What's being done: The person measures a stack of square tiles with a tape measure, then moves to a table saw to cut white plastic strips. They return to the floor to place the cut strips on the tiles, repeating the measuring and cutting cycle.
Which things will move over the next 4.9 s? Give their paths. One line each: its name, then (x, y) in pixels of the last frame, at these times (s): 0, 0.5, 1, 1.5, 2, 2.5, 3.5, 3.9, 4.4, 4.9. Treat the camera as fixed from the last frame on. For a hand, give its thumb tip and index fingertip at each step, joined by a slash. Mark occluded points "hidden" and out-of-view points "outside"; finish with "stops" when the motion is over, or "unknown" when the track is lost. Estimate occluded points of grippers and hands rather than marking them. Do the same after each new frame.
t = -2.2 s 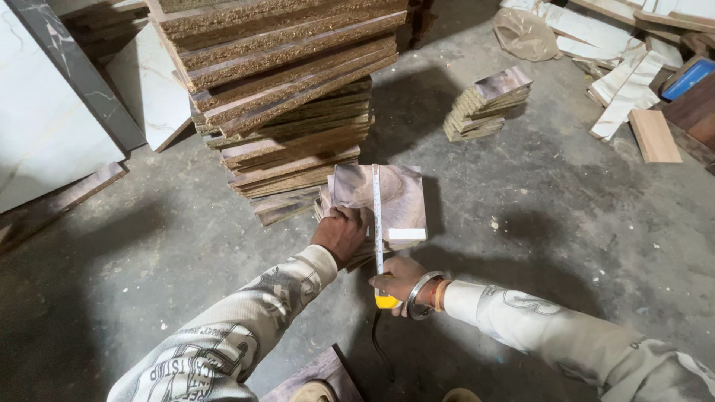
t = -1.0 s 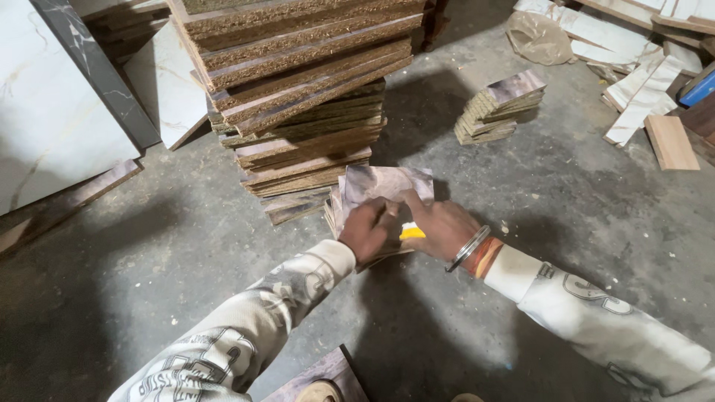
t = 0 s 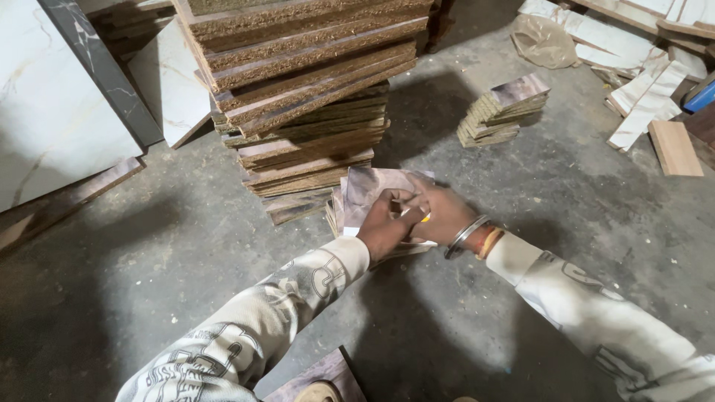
yellow tape measure: (422, 217) (418, 219) (458, 210) (464, 215) (461, 215) (460, 209) (465, 208) (459, 200) (462, 203) (446, 233)
left hand: (427, 208)/(411, 197) (407, 213)/(407, 207) (365, 199)/(346, 189) (352, 198)/(333, 188) (364, 225)/(359, 200) (366, 226)/(362, 198) (367, 222)/(361, 197) (363, 228)/(341, 196) (360, 234)/(344, 199) (366, 256)/(355, 213)
right hand: (410, 233)/(410, 172) (405, 229)/(402, 190) (445, 215)/(438, 207) (448, 221)/(454, 217) (441, 224)/(453, 227) (440, 218)/(456, 222) (443, 217)/(456, 217) (433, 207)/(443, 206) (439, 208)/(449, 187) (434, 254)/(443, 224)

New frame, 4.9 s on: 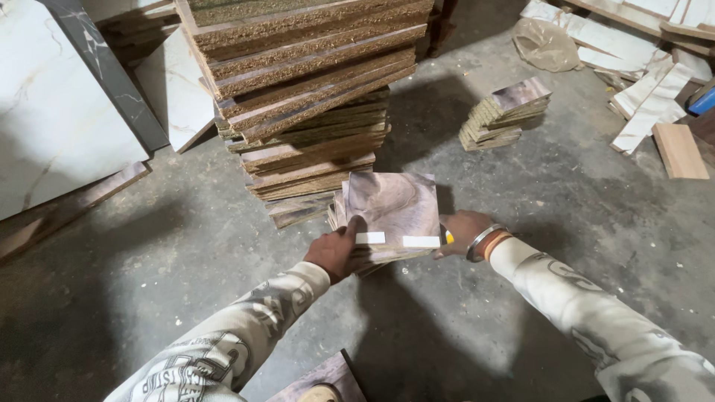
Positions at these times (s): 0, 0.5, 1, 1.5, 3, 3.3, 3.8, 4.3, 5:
yellow tape measure: (448, 237) (445, 234) (444, 235) (444, 240) (438, 241) (428, 253) (441, 238) (461, 206) (421, 229)
left hand: (367, 259)/(357, 216) (363, 262)/(332, 214) (359, 268)/(342, 246) (350, 273)/(336, 252) (347, 238)/(346, 248) (359, 268)/(327, 227) (356, 270)/(330, 224) (379, 218)/(355, 195) (412, 212)/(411, 211)
right hand: (436, 258)/(445, 227) (430, 250)/(440, 226) (432, 250)/(437, 227) (430, 257)/(434, 230) (419, 254)/(427, 237) (413, 264)/(423, 251) (425, 256)/(429, 239) (447, 206)/(444, 180) (416, 236)/(426, 191)

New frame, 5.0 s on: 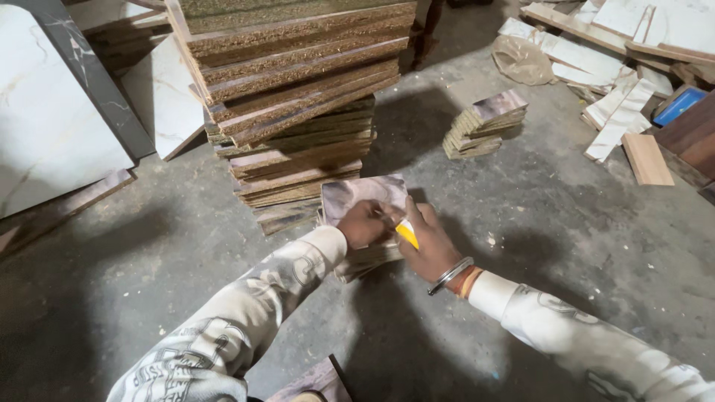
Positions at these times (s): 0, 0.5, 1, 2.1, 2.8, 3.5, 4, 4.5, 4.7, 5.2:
yellow tape measure: (407, 233) (390, 239) (391, 290) (387, 294) (386, 289) (388, 295) (387, 295) (388, 296) (390, 291) (433, 214)
left hand: (398, 217)/(397, 216) (385, 217)/(385, 204) (368, 186)/(362, 179) (365, 207)/(376, 203) (370, 241)/(376, 218) (369, 246)/(372, 221) (368, 247)/(370, 219) (370, 246)/(371, 215) (372, 248)/(370, 214) (344, 232)/(321, 223)
right hand: (402, 239)/(410, 196) (382, 248)/(392, 208) (380, 286)/(379, 269) (379, 288)/(375, 277) (382, 280)/(376, 274) (383, 291)/(378, 281) (381, 291)/(376, 281) (380, 293)/(376, 283) (383, 283)/(379, 275) (424, 218)/(425, 208)

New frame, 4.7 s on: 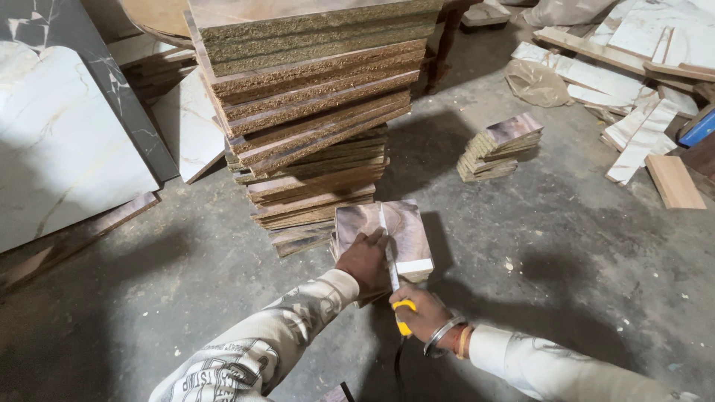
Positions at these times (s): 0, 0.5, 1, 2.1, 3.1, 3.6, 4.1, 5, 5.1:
yellow tape measure: (403, 316) (447, 237) (444, 257) (445, 261) stops
left hand: (385, 271)/(384, 237) (357, 255)/(335, 245) (356, 267)/(340, 270) (349, 270)/(338, 272) (350, 265)/(340, 265) (351, 267)/(340, 267) (348, 266)/(338, 267) (350, 267)/(343, 274) (351, 267)/(342, 275)
right hand: (396, 308)/(392, 299) (438, 241)/(439, 231) (420, 266)/(434, 260) stops

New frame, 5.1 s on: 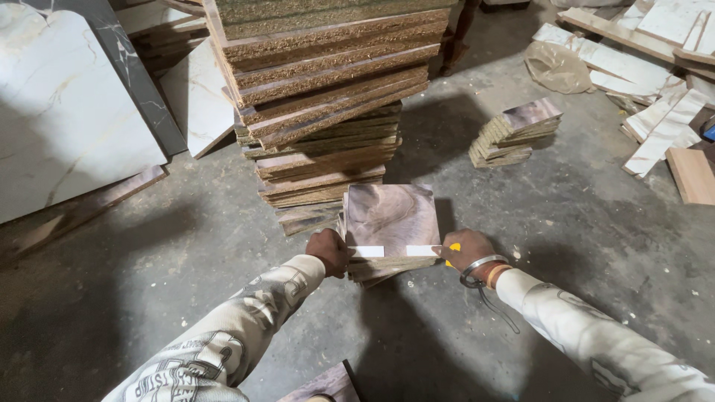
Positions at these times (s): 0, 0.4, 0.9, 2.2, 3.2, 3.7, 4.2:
yellow tape measure: (452, 250) (453, 250) (453, 251) (454, 251) (446, 243) (433, 252) hidden
left hand: (357, 249)/(348, 257) (358, 250)/(343, 253) (358, 248)/(344, 249) (358, 249)/(346, 254) (370, 250)/(368, 223) (381, 272)/(376, 237) (384, 265)/(381, 240)
right hand: (427, 248)/(439, 250) (427, 248)/(440, 249) (429, 248)/(442, 250) (428, 248)/(444, 252) (427, 250)/(431, 229) (422, 259)/(421, 244) (421, 259)/(425, 251)

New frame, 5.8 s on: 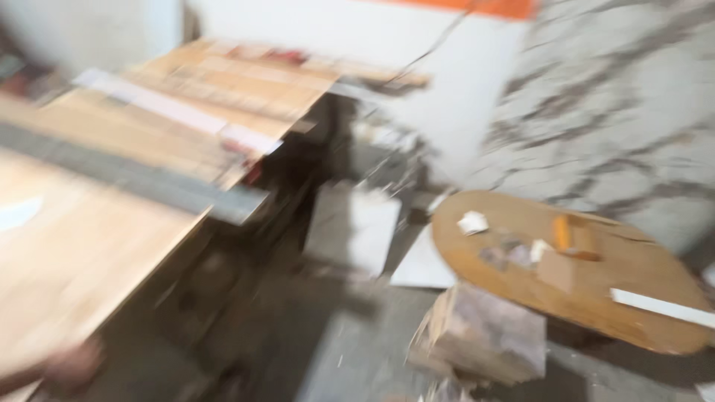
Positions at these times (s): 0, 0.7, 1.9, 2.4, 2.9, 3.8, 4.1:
left hand: (411, 391)/(414, 383) outside/(187, 401) outside outside outside outside outside
right hand: outside/(415, 395) outside outside outside outside outside outside

